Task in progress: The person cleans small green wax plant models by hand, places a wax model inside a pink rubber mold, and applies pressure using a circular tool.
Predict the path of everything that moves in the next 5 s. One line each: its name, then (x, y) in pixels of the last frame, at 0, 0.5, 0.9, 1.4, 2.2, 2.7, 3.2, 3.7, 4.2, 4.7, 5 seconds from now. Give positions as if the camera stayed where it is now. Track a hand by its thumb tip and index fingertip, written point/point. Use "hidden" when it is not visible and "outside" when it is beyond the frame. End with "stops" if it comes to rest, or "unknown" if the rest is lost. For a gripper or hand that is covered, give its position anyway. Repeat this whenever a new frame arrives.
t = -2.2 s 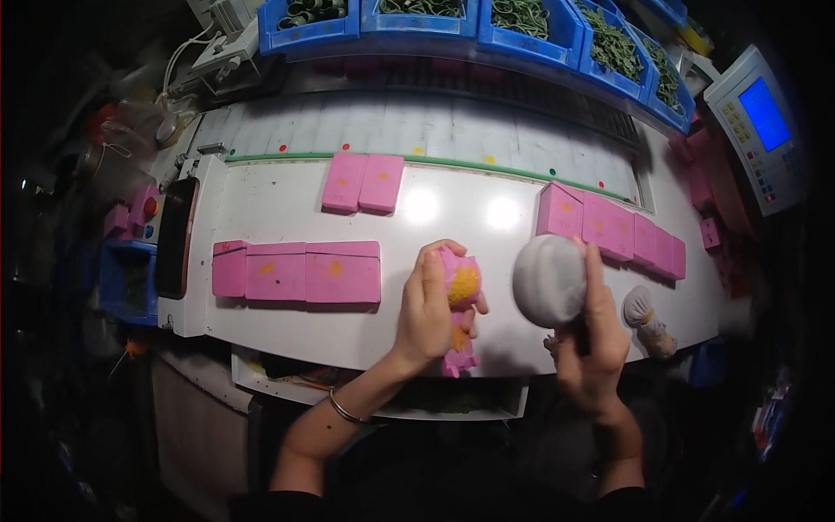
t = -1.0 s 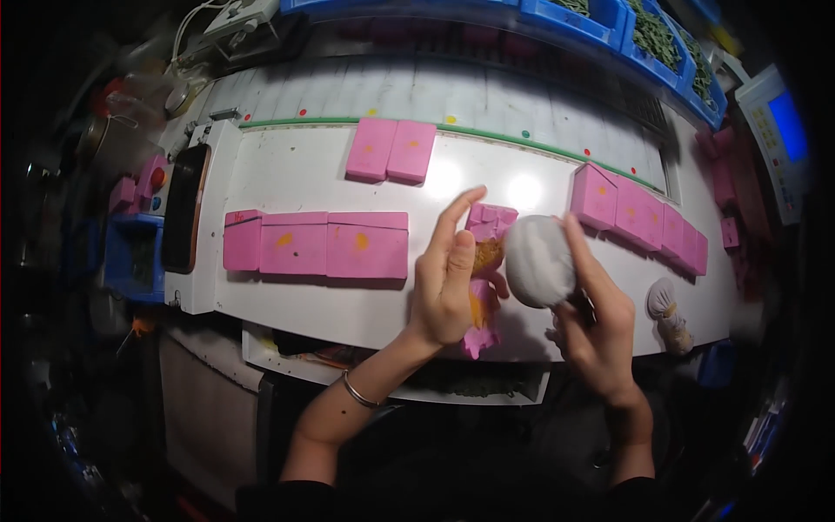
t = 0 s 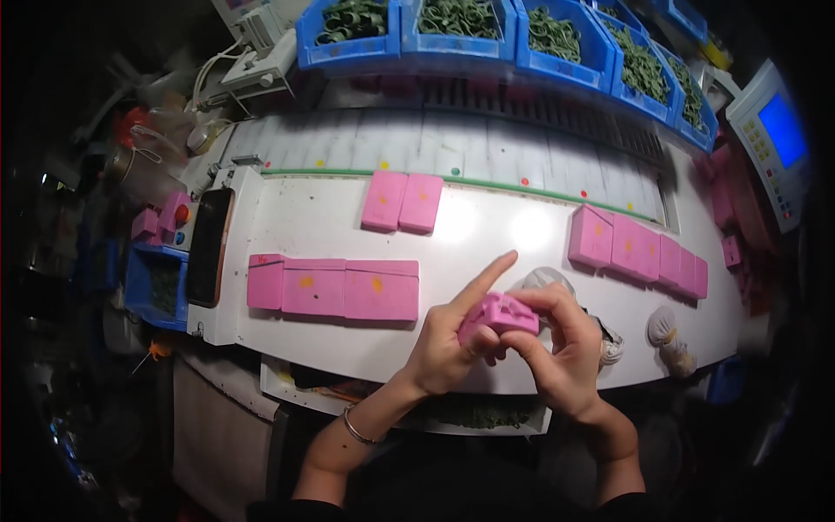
pink rubber mold with yellow cavity: (502, 317) (324, 194) (265, 115) (247, 116) hidden hidden hidden hidden hidden hidden hidden
pink rubber mold with blue cavity: (420, 202) (420, 202) (420, 202) (440, 239) (472, 308) (470, 321) (481, 366) (470, 373) (501, 364) (473, 320) (513, 361)
green wax plant sprig: hidden hidden hidden hidden (473, 272) (474, 301) (489, 301) (478, 328) (520, 329) hidden hidden
left hand: (495, 332)/(505, 253) (350, 171)/(390, 174) (279, 123)/(269, 124) (467, 239)/(452, 241) (446, 237)/(500, 274) (455, 251)/(489, 304) (509, 349)/(512, 300) (475, 340)/(489, 327) (506, 335)/(517, 320) (422, 253)/(474, 270) (449, 285)/(508, 255)
right hand: (502, 338)/(512, 297) (466, 274)/(480, 222) (435, 255)/(447, 191) (435, 292)/(462, 182) (493, 337)/(488, 307) (491, 298)/(497, 284) (517, 319)/(523, 300) (509, 361)/(514, 354) (527, 342)/(529, 322) (632, 76)/(627, 74) (520, 308)/(518, 295)

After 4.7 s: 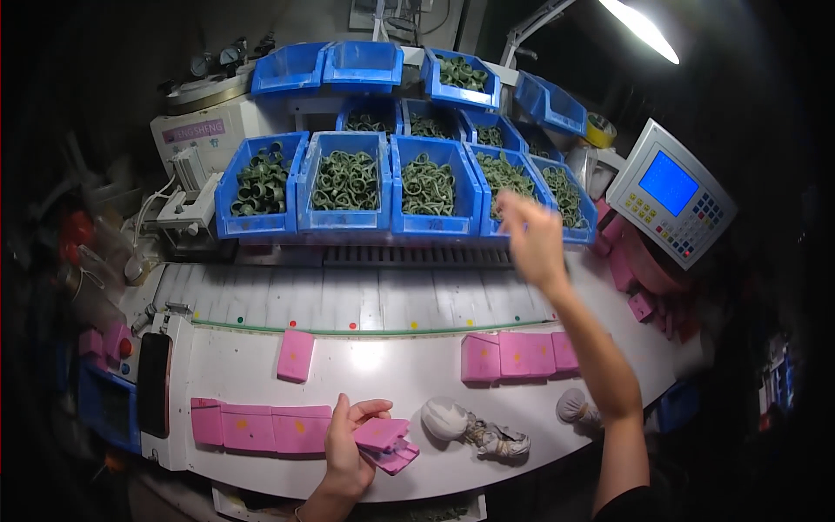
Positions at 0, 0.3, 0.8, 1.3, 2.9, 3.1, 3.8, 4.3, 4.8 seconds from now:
white cloth powder pouch: (445, 419) (444, 418) (444, 416) (427, 437) (399, 442) (432, 432) (426, 421) (421, 402) (421, 402)
pink rubber mold with blue cavity: (386, 442) (413, 471) (396, 452) (385, 450) (382, 462) (369, 445) (383, 430) (359, 435) (188, 263)
left hand: (335, 394)/(382, 403) (350, 425)/(404, 389) (370, 404)/(399, 398) (350, 408)/(376, 398) (363, 400)/(392, 390) (350, 405)/(374, 383) (357, 409)/(389, 393) (381, 433)/(384, 393) (215, 270)/(207, 267)
right hand: (502, 209)/(498, 206) (413, 432)/(411, 422) (470, 430)/(457, 392) (445, 465)/(447, 411) (431, 454)/(403, 438) (469, 451)/(441, 417) (449, 462)/(424, 411) (389, 447)/(390, 426) (331, 385)/(337, 336)

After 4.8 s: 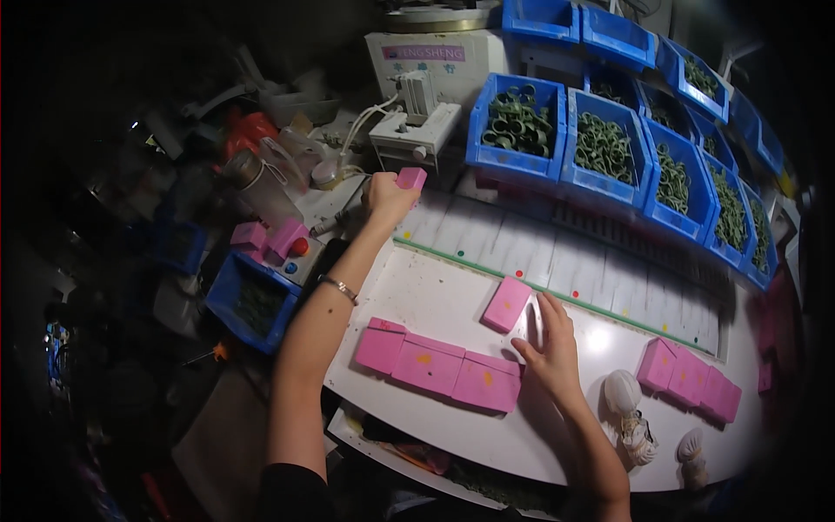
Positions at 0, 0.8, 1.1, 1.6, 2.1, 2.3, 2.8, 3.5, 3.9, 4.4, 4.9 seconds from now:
pink rubber mold with blue cavity: (410, 180) (420, 197) hidden hidden hidden hidden hidden hidden hidden hidden hidden
pink rubber mold with yellow cavity: (506, 304) (561, 341) (544, 382) (570, 420) (555, 422) (543, 444) (559, 456) (574, 448) (582, 431) (600, 448) (565, 428)
green wax plant sprig: hidden hidden (544, 354) (581, 401) (587, 416) (592, 397) (568, 416) (602, 410) hidden hidden hidden
left hand: (421, 194)/(410, 190) (560, 347)/(545, 361) (528, 328)/(562, 351) (575, 370)/(584, 412) (563, 365)/(587, 413) (551, 377)/(584, 403) (572, 427)/(581, 419) (596, 435)/(598, 421) (577, 378)/(591, 384) (610, 453)/(625, 386) (558, 381)/(579, 382)
right hand: (514, 343)/(540, 296) (529, 383)/(599, 316) (529, 459)/(567, 418) (618, 385)/(607, 378) (607, 398)/(609, 403) (613, 402)/(609, 390) (586, 435)/(592, 418) (619, 415)/(623, 405) (743, 209)/(737, 200) (613, 387)/(570, 414) (632, 439)/(640, 389)

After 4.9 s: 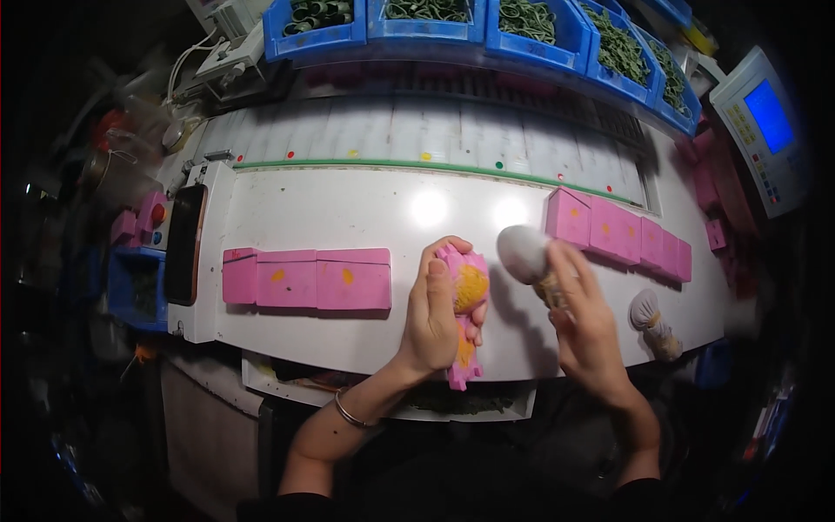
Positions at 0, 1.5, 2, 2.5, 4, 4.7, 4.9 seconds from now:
white cloth powder pouch: (524, 253) (540, 292) (483, 323) (520, 288) stops
pink rubber mold with yellow cavity: (465, 313) (457, 281) (480, 268) (481, 288) (256, 108) hidden hidden
left hand: (433, 256)/(471, 254) (433, 237)/(447, 198) (456, 257)/(466, 216) (465, 298)/(482, 227) (263, 112)/(247, 113) (421, 105)/(405, 79) (489, 106)/(471, 76)
right hand: (569, 314)/(554, 249) (547, 348)/(533, 296) (522, 361)/(493, 317) (488, 315)/(498, 266) (426, 303)/(417, 289) (563, 187)/(561, 168) (587, 144)/(590, 125)

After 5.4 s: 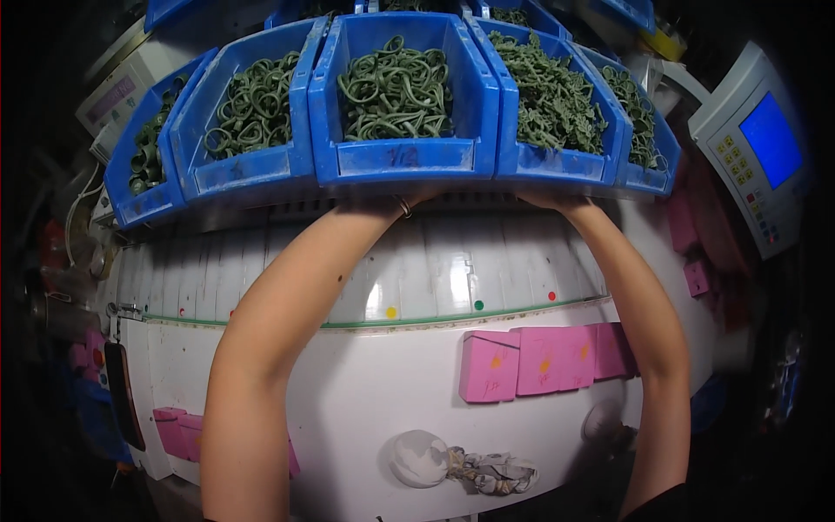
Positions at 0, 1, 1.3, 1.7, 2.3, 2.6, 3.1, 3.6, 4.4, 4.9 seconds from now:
large pink rubber mold: (262, 449) (262, 449) (262, 449) (262, 449) (262, 449) (262, 449) (262, 449) (299, 496) (268, 478) (317, 504)
black rubber band: (252, 437) (252, 437) (252, 437) (252, 437) (252, 437) (252, 437) (252, 437) (295, 497) (247, 476) (362, 477)
pink rubber mold with diagonal band: (491, 367) (491, 367) (491, 367) (480, 376) (495, 349) stops
left hand: (473, 177)/(467, 153) (342, 390)/(323, 320) (341, 384)/(320, 307) (269, 460)/(260, 378) (242, 460)/(242, 452) outside/(409, 509) (289, 508)/(287, 496) (320, 512)/(301, 439) (325, 496)/(245, 440) (354, 517)/(292, 469)
right hand: (506, 160)/(509, 150) (385, 389)/(354, 333) (370, 380)/(343, 320) (488, 410)/(460, 350) (461, 458)/(450, 428) (401, 496)/(367, 486) (317, 452)/(286, 410) (319, 517)/(269, 504) (307, 496)/(285, 497) (387, 474)/(393, 467)

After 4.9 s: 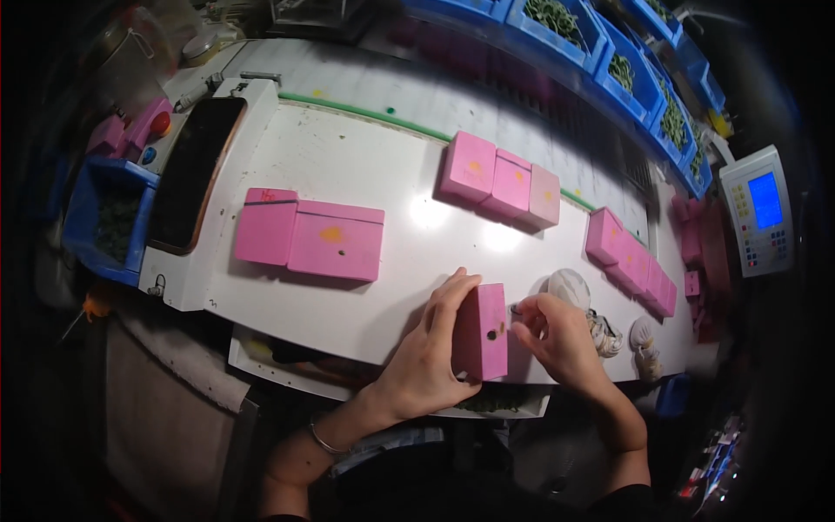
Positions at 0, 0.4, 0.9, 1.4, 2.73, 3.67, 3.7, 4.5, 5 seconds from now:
large pink rubber mold: (483, 331) (494, 336) (498, 336) (496, 332) (469, 357) (495, 299) stops
black rubber band: (515, 311) (512, 244) stops
green wax ring model: hidden hidden (502, 344) (493, 341) (487, 353) (550, 343) (546, 346) (511, 390) (503, 372)
left hand: (481, 370)/(484, 275) (479, 377)/(507, 285) (486, 373)/(519, 304) (479, 367)/(490, 309) (462, 383)/(471, 320) (553, 377)/(538, 321) (557, 381)/(540, 324) (512, 403)/(519, 371) (507, 387)/(510, 350)
right hand: (516, 322)/(524, 314) (492, 359)/(503, 338) (510, 349)/(511, 335) (519, 340)/(513, 330) (494, 355)/(505, 330) (552, 360)/(567, 343) (547, 368)/(567, 350) (531, 396)/(536, 416) (526, 388)/(519, 379)

